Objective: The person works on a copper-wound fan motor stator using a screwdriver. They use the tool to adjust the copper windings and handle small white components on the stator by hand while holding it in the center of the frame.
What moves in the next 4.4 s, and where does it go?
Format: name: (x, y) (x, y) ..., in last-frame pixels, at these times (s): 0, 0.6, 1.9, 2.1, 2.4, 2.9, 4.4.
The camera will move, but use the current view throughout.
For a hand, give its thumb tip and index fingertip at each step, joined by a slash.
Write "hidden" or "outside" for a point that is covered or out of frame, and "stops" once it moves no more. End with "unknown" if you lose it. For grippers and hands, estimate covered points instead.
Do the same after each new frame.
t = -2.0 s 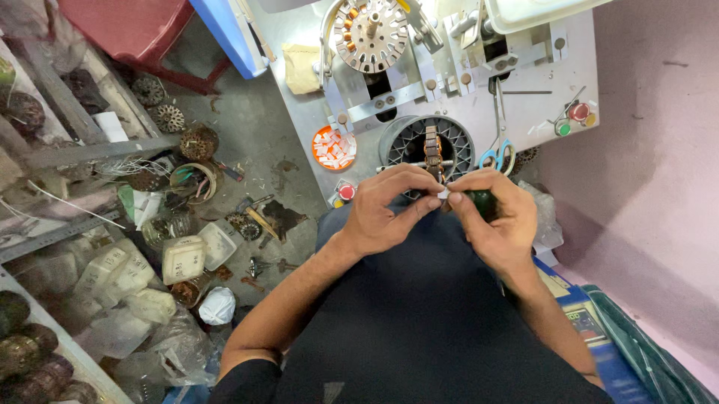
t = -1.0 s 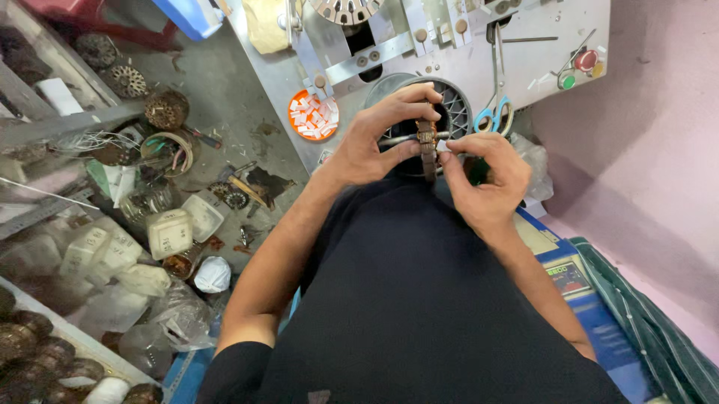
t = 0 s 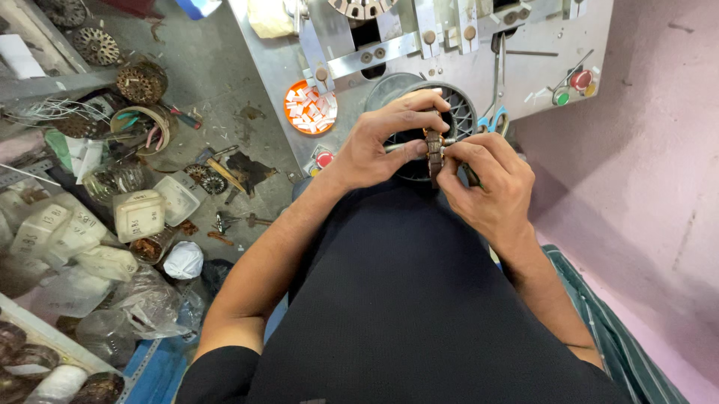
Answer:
green-handled screwdriver: (472, 176) (488, 135) (519, 163) (499, 187) (471, 201) (494, 158) (535, 158)
left hand: (425, 150)/(439, 126) (427, 158)/(443, 124) (439, 184)/(451, 97) (427, 157)/(451, 99) (427, 153)/(449, 119) (423, 149)/(446, 120) (306, 104)/(303, 101)
right hand: (449, 154)/(450, 146) (452, 151)/(455, 142) (492, 159)/(573, 149) (476, 177)/(553, 192) (452, 182)/(489, 224) (473, 153)/(525, 149) (515, 152)/(574, 147)

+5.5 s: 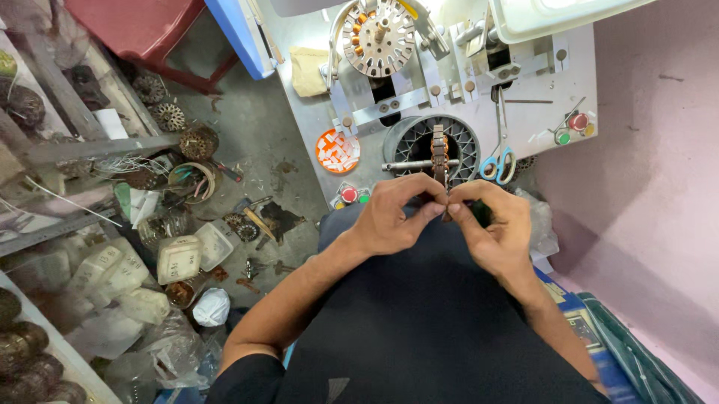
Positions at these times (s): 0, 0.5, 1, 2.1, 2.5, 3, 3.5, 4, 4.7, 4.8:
green-handled screwdriver: (481, 213) (479, 215) (481, 192) (482, 176) (482, 159) (483, 168) (510, 163) (491, 165) (502, 155) (498, 152)
small white insulation piece: (447, 202) (445, 197) (450, 171) (446, 168) hidden hidden hidden hidden hidden hidden
left hand: (442, 205)/(441, 196) (438, 199)/(438, 191) (435, 172)/(452, 143) (433, 171)/(448, 148) (432, 176)/(448, 145) (430, 173)/(443, 145) (426, 171)/(447, 145) (428, 170)/(440, 146) (454, 198)/(451, 124) (456, 201)/(454, 126)
right hand: (451, 201)/(454, 197) (450, 200)/(457, 193) (454, 175)/(461, 167) (455, 177)/(454, 165) (452, 173)/(455, 162) (451, 168)/(456, 160) (519, 159)/(548, 143) (475, 161)/(532, 144) (476, 157)/(547, 120) (475, 158)/(548, 119)

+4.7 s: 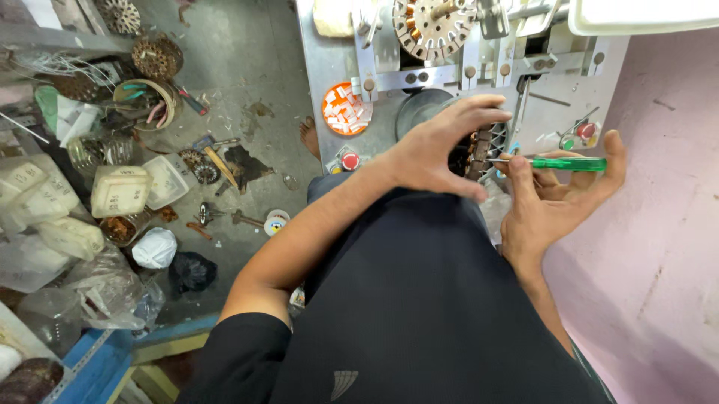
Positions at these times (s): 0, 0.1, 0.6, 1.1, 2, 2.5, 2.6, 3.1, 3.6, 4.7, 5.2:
green-handled screwdriver: (545, 163) (541, 159) (556, 193) (521, 211) (541, 182) (518, 186) (515, 197) (579, 198) (558, 218) (510, 217) (504, 204)
small white insulation piece: hidden hidden hidden hidden hidden hidden hidden hidden hidden (484, 195) (481, 174)
left hand: (481, 196)/(504, 117) (479, 199)/(504, 120) (474, 172)/(496, 119) (462, 168)/(496, 135) (459, 168)/(485, 148) (457, 163)/(487, 144) (454, 161)/(478, 137) (337, 114)/(332, 105) (359, 112)/(357, 105) (473, 192)/(479, 186) (463, 172)/(493, 138)
right hand: (516, 158)/(606, 139) (515, 160)/(604, 137) (531, 184)/(632, 194) (497, 193)/(574, 218) (517, 173)/(576, 184) (493, 172)/(529, 187) (494, 178)/(531, 199) (556, 187)/(622, 193) (554, 197)/(579, 182) (490, 193)/(500, 189) (483, 180)/(495, 175)

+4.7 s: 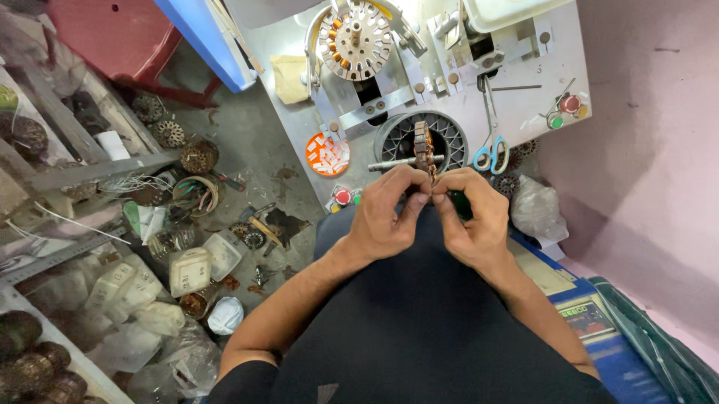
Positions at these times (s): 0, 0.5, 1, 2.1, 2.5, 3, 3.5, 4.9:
copper-wound stator with shaft: (424, 156) (420, 165) (421, 167) (417, 167) (419, 171) (425, 174) (421, 169) (418, 160)
green-handled screwdriver: (461, 205) (463, 195) (455, 197) (443, 184) (467, 171) (465, 151) (462, 165) (481, 185)
small white insulation piece: (431, 193) (433, 175) (431, 171) (422, 172) hidden hidden hidden hidden
left hand: (424, 194)/(423, 187) (414, 179)/(424, 142) (415, 178)/(426, 154) (413, 172)/(424, 154) (414, 179)/(424, 153) (413, 184)/(426, 157) (406, 175)/(423, 151) (427, 192)/(427, 130)
right hand: (437, 190)/(440, 184) (439, 180)/(444, 172) (435, 176)/(440, 170) (428, 179)/(428, 171) (437, 176)/(432, 164) (436, 174)/(440, 162) (435, 169)/(438, 154) (459, 182)/(525, 176)

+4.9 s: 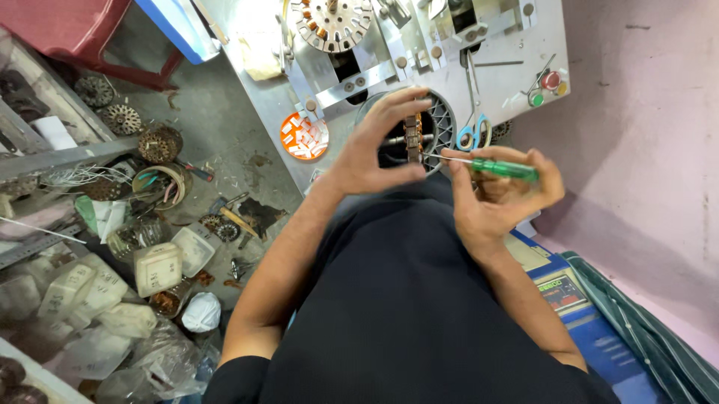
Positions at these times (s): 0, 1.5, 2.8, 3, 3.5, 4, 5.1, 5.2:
copper-wound stator with shaft: (412, 139) (418, 157) (412, 148) stops
green-handled screwdriver: (482, 165) (453, 144) (493, 163) (491, 166) (492, 186) (452, 201) (456, 194) (461, 184)
small white insulation piece: hidden hidden hidden hidden (318, 139) (410, 187) (420, 173) (428, 161)
left hand: (422, 173)/(423, 106) (408, 161)/(425, 137) (301, 147)/(296, 144) (302, 147)/(299, 136) (318, 143)/(315, 135) (404, 189)/(400, 181) (414, 176)/(412, 164) (409, 163)/(408, 133)
right hand: (457, 162)/(529, 155) (441, 149)/(466, 131) (474, 160)/(513, 147) (472, 162)/(511, 147) (476, 169)/(470, 152) (417, 187)/(420, 179) (423, 176)/(433, 171) (433, 164)/(441, 155)

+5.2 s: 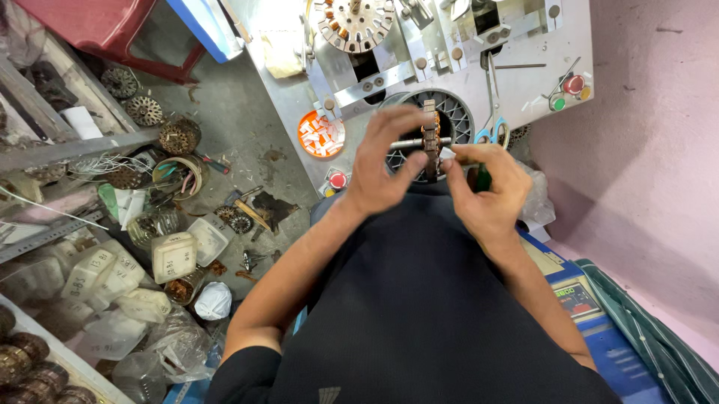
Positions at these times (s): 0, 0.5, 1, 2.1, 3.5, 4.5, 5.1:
green-handled screwdriver: (479, 178) (474, 176) (459, 173) (479, 144) (478, 178) (483, 122) (519, 170)
left hand: (426, 156)/(427, 125) (428, 153)/(442, 127) (428, 151)/(441, 130) (419, 156)/(441, 122) (425, 157)/(438, 129) (426, 151)/(441, 126) (431, 157)/(451, 123)
right hand: (450, 157)/(460, 148) (446, 155)/(452, 149) (441, 158)/(443, 146) (451, 148)/(453, 137) (458, 166)/(504, 189) (465, 135)/(500, 104) (494, 164)/(557, 166)

